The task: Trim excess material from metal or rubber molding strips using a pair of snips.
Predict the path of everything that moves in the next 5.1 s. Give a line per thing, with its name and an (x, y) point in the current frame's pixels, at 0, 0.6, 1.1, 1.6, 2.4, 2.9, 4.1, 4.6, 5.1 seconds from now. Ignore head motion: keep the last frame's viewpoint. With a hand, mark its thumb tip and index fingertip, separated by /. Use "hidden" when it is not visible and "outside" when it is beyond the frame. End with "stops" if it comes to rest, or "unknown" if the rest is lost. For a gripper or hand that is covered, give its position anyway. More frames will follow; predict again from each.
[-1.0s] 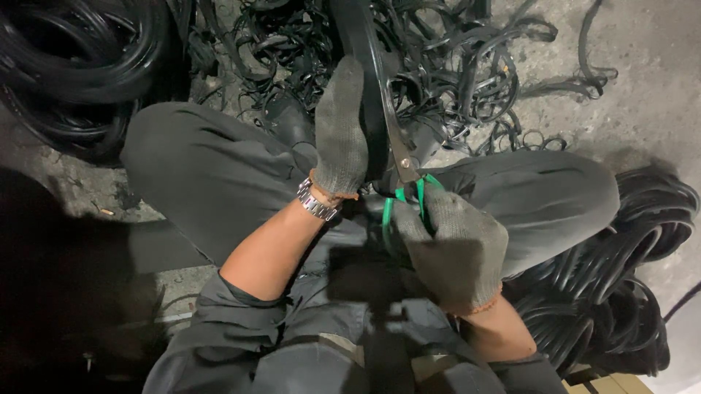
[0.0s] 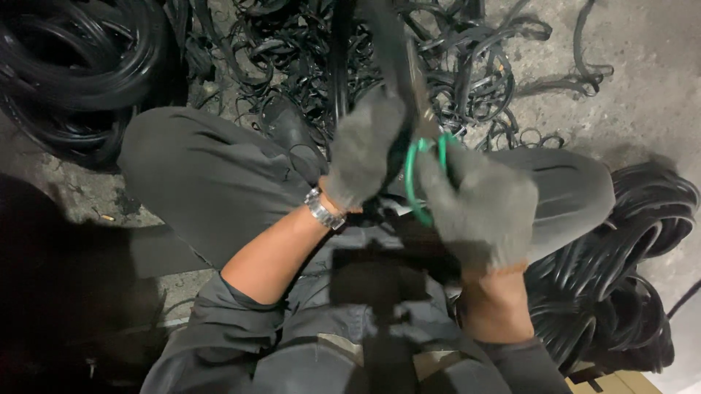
green-handled scissors: (427, 123) (464, 127) (412, 142) (414, 196) (394, 202) (394, 200) (398, 173) (408, 160) (420, 165)
black rubber molding strip: (392, 60) (413, 73) (375, 92) (354, 79) (341, 85) (346, 85) (361, 79) (372, 74) (381, 75)
left hand: (387, 118)/(396, 97) (391, 127)/(401, 109) (356, 81)/(376, 66) (326, 56)/(368, 73) (309, 65)/(344, 71) (312, 63)/(348, 71) (337, 74)/(376, 94) (354, 87)/(384, 97) (364, 89)/(388, 83)
right hand: (422, 163)/(431, 158) (441, 169)/(461, 141) (390, 185)/(419, 150) (406, 223)/(419, 199) (391, 229)/(409, 212) (389, 229)/(405, 211) (396, 211)/(413, 189) (401, 201)/(420, 175) (419, 196)/(429, 180)

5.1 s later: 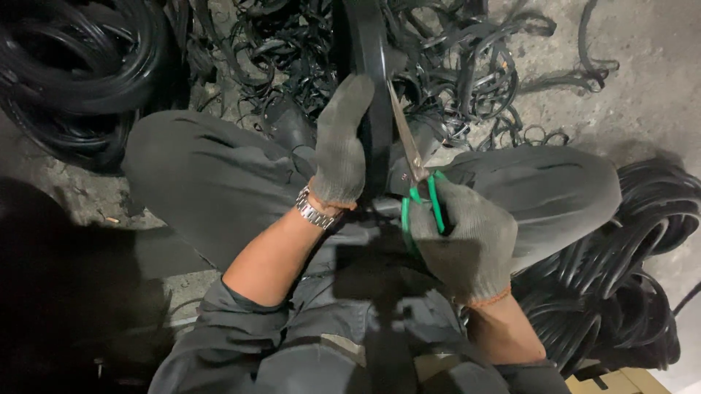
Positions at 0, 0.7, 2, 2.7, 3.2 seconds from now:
green-handled scissors: (416, 164) (400, 191) (397, 171) (402, 174) (403, 177)
black rubber molding strip: (376, 74) (359, 79) (360, 79) (363, 76) (367, 76)
left hand: (359, 89)/(383, 82) (330, 67)/(368, 63) (342, 87)/(364, 81) (350, 102)/(359, 76) (353, 104)/(356, 77)
right hand: (415, 196)/(426, 179) (399, 223)/(413, 200) (389, 202)/(414, 179) (391, 206)/(418, 188) (394, 209)/(416, 193)

